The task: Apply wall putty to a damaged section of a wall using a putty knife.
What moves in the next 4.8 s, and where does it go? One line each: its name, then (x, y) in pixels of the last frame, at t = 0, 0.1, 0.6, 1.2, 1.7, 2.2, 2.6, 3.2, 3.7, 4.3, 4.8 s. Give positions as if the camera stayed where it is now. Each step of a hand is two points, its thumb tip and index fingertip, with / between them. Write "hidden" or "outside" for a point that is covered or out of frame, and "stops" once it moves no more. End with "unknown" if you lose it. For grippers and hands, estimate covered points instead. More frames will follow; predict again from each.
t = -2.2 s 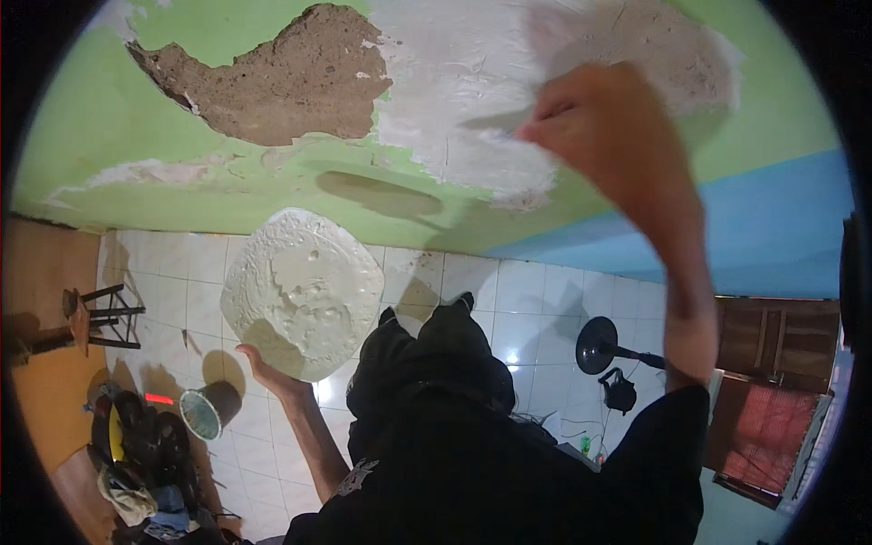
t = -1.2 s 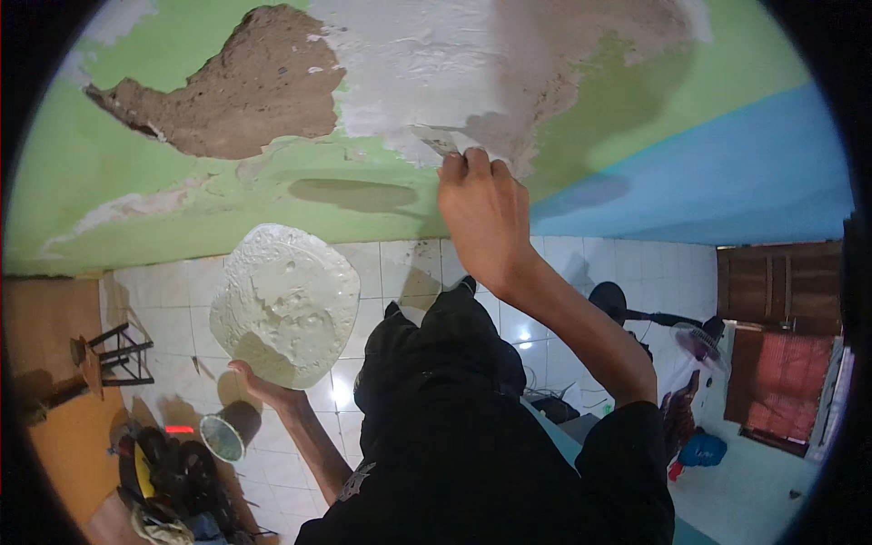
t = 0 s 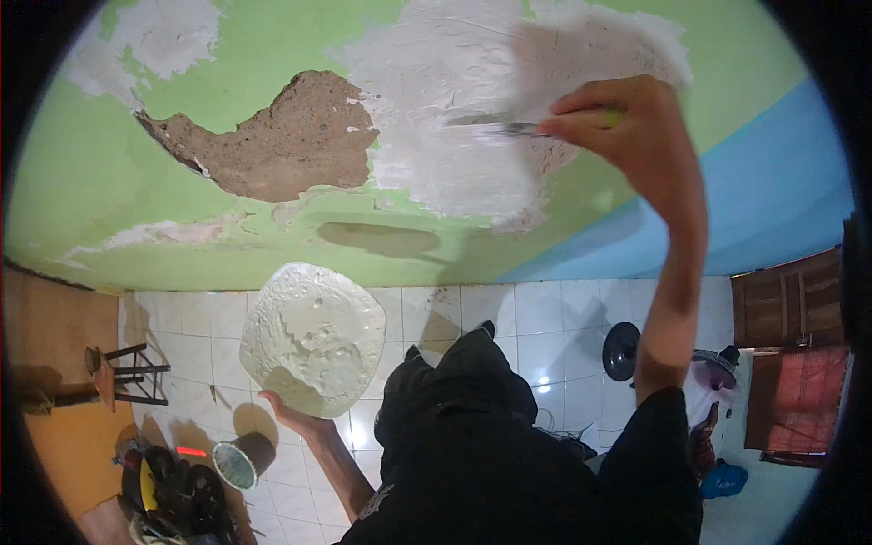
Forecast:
green-handled putty knife: (525, 129) (502, 124) (532, 190) (513, 166) (530, 174) (556, 196) (502, 168) (605, 193) (513, 229) (591, 196) (527, 159)
left hand: (260, 391)/(276, 361) (257, 390)/(273, 360) (251, 402)/(265, 372) stops
right hand: (554, 123)/(564, 115) (529, 123)/(537, 112) (552, 197)/(552, 190) (541, 177)/(548, 162) (550, 185)/(559, 169) (580, 213)/(589, 211) (512, 200)/(530, 195) (623, 225)/(638, 225) (541, 259)/(559, 245) (621, 225)/(637, 211) (543, 175)/(561, 154)

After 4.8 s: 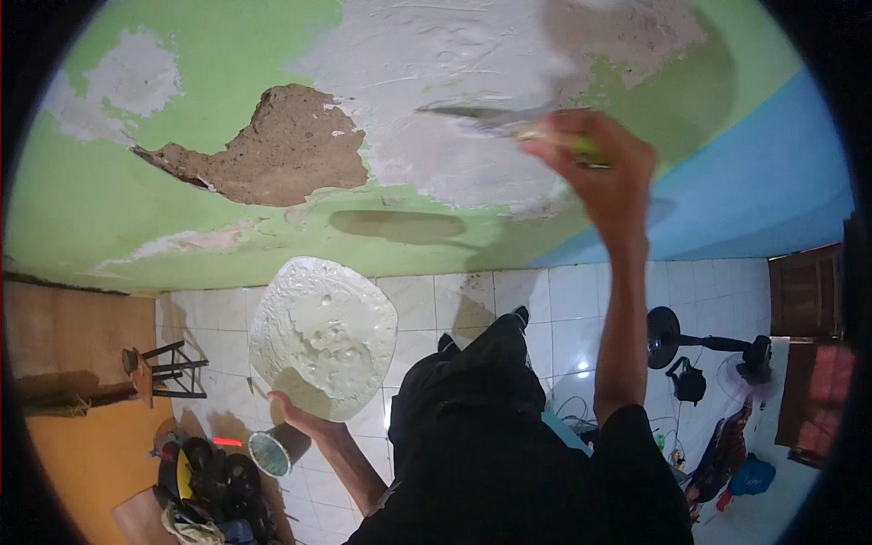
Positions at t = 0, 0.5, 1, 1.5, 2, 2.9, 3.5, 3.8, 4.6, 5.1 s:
white square bowl of putty: (323, 338) (322, 335) (322, 339) (326, 336) (327, 335) (330, 333) (342, 322) (354, 313) (368, 322) (398, 327)
green-handled putty knife: (512, 132) (475, 139) (487, 129) (529, 113) (546, 86) (594, 144) (605, 159) (512, 202) (439, 281) (431, 271)
left hand: (269, 391)/(285, 360) (269, 390)/(284, 358) (273, 394)/(286, 364) (275, 392)/(287, 361) (273, 390)/(292, 358) (271, 384)/(291, 354) (273, 368)/(297, 339) (278, 365)/(301, 336) (281, 368)/(317, 336) (293, 356)/(342, 325)
right hand: (532, 149)/(551, 123) (495, 155)/(511, 133) (512, 132)/(530, 105) (565, 120)/(581, 88) (580, 81)/(602, 42) (625, 162)/(654, 156) (627, 180)/(664, 172) (557, 203)/(595, 177) (468, 239)/(489, 234) (453, 232)/(474, 223)

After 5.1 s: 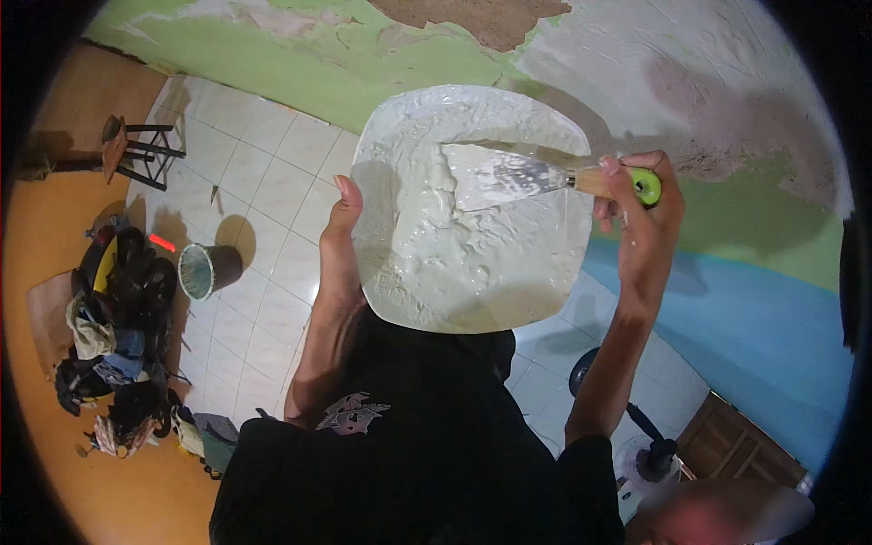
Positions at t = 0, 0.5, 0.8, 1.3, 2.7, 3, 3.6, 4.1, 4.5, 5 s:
white square bowl of putty: (471, 208) (474, 200) (474, 194) (485, 185) hidden (430, 181) (335, 185) (251, 212) (255, 209) (260, 205)
green-handled putty knife: (552, 178) (563, 190) (555, 208) (590, 207) (712, 138) (738, 216) (650, 152) (510, 65) (560, 37) (588, 41)
left hand: (334, 170)/(398, 169) (354, 168)/(417, 161) (354, 162)/(416, 157) (356, 154)/(419, 143) unknown
right hand: (607, 164)/(622, 171) (621, 183)/(623, 198) (586, 222)/(604, 212) (605, 243)/(626, 221) (727, 173)/(724, 170) (747, 255)/(739, 251) (625, 167)/(593, 143) (496, 80)/(456, 70) (535, 47)/(493, 22) (570, 50)/(524, 20)

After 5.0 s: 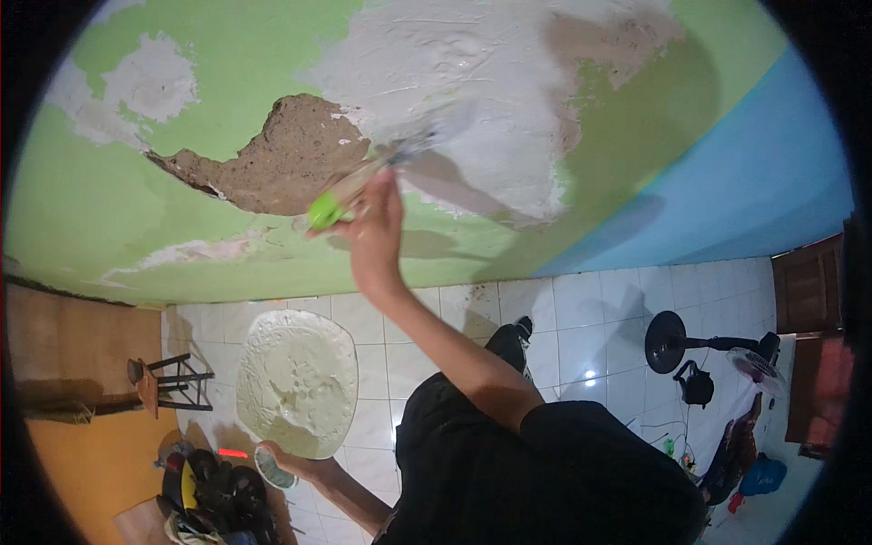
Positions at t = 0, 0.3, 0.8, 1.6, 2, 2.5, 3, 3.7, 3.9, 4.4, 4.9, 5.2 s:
white square bowl of putty: (297, 384) (298, 383) (308, 369) (327, 334) (332, 337) (329, 340) (325, 351) (324, 357) (325, 358) (326, 356) (300, 366) (245, 350)
green-handled putty knife: (392, 157) (387, 175) (418, 227) (437, 133) (669, 108) (541, 141) (518, 195) (516, 191) (508, 166) (494, 214) (549, 228) (508, 212)
left hand: (258, 443)/(269, 415) (258, 443)/(270, 415) (265, 425)/(279, 395) (270, 389)/(286, 359) (269, 393)/(288, 357) (268, 400)/(287, 365) (267, 407)/(286, 374) (270, 410)/(286, 380) (271, 411)/(286, 382) (269, 410)/(285, 380) (250, 423)/(265, 390) (202, 400)/(217, 370)
right hand: (385, 176)/(354, 178) (372, 208)/(355, 202) (425, 253)/(430, 242) (473, 145)/(488, 125) (691, 132)/(698, 119) (580, 163)/(585, 141) (548, 209)/(548, 200) (541, 217)/(535, 196) (541, 197)/(527, 176) (517, 236)/(513, 209) (528, 265)/(537, 246) (478, 235)/(473, 231)

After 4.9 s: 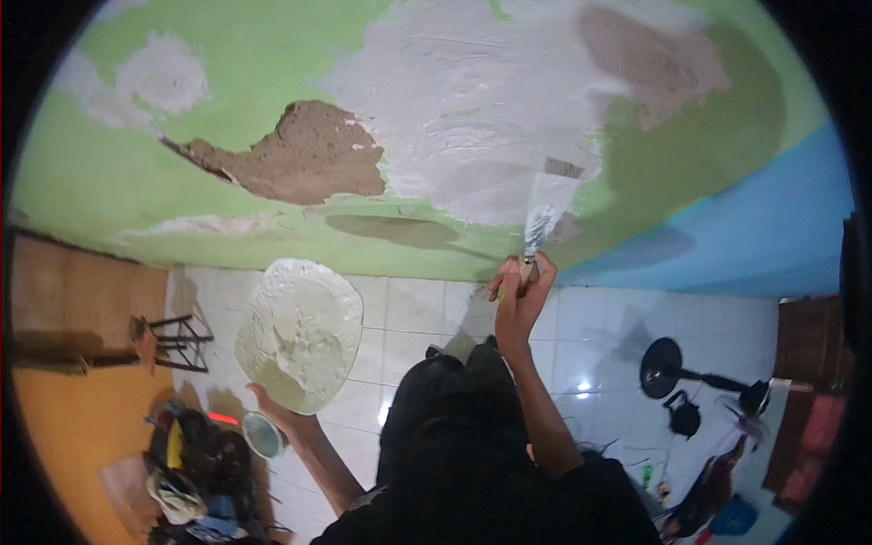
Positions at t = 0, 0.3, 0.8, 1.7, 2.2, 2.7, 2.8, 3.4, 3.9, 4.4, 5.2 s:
white square bowl of putty: (300, 335) (251, 315) (232, 314) (239, 335) (254, 378) (258, 368) (259, 366) (264, 359) (260, 356) (258, 358) (264, 354)
green-handled putty knife: (535, 237) (496, 219) (370, 178) (458, 173) (444, 181) (394, 188) (436, 173) (424, 182) (366, 183) (340, 162) (384, 223)
left hand: (248, 381)/(265, 353) (206, 356)/(223, 331) (184, 334)/(205, 317) (190, 363)/(212, 339) (209, 412)/(229, 388) (212, 404)/(232, 380) (212, 403)/(232, 380) (215, 395)/(235, 374) stops
right hand: (512, 267)/(523, 252) (467, 236)/(464, 232) (344, 190)/(350, 196) (412, 166)/(411, 178) (396, 177)/(395, 180) (357, 190)/(364, 190) (394, 167)/(395, 169) (378, 173)/(376, 170) (331, 173)/(319, 177) (319, 149)/(284, 160) (387, 242)/(394, 226)

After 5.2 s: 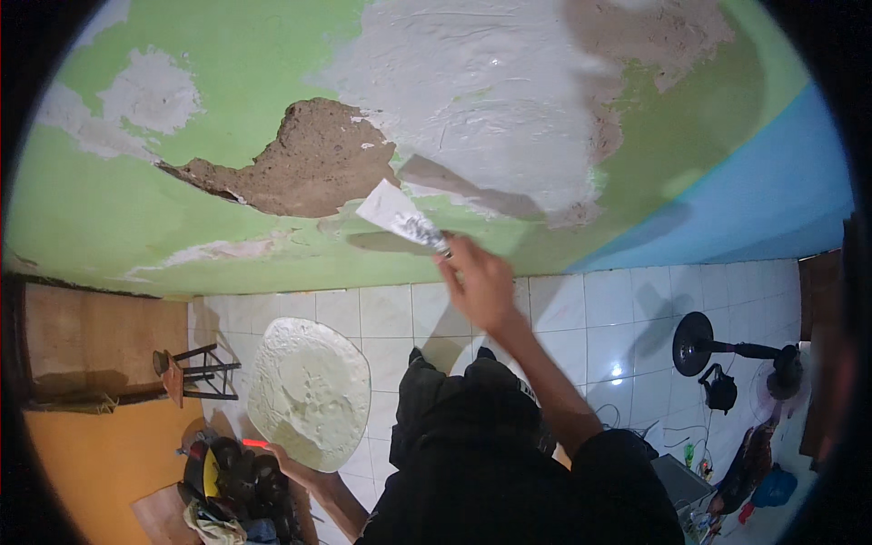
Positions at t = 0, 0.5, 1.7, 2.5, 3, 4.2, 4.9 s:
white square bowl of putty: (308, 394) (312, 376) (309, 380) (312, 370) stops
green-handled putty knife: (431, 237) (596, 156) (494, 191) (564, 182) (511, 71) (582, 207) (493, 181)
left hand: (264, 444)/(278, 416) (266, 424)/(284, 398) (265, 430)/(282, 400) (265, 417)/(282, 386) (260, 411)/(279, 379) stops
right hand: (437, 259)/(442, 240) (611, 175)/(625, 168) (505, 203)/(531, 185) (584, 197)/(610, 200) (528, 94)/(565, 77) (580, 222)/(582, 225) (520, 208)/(527, 192)

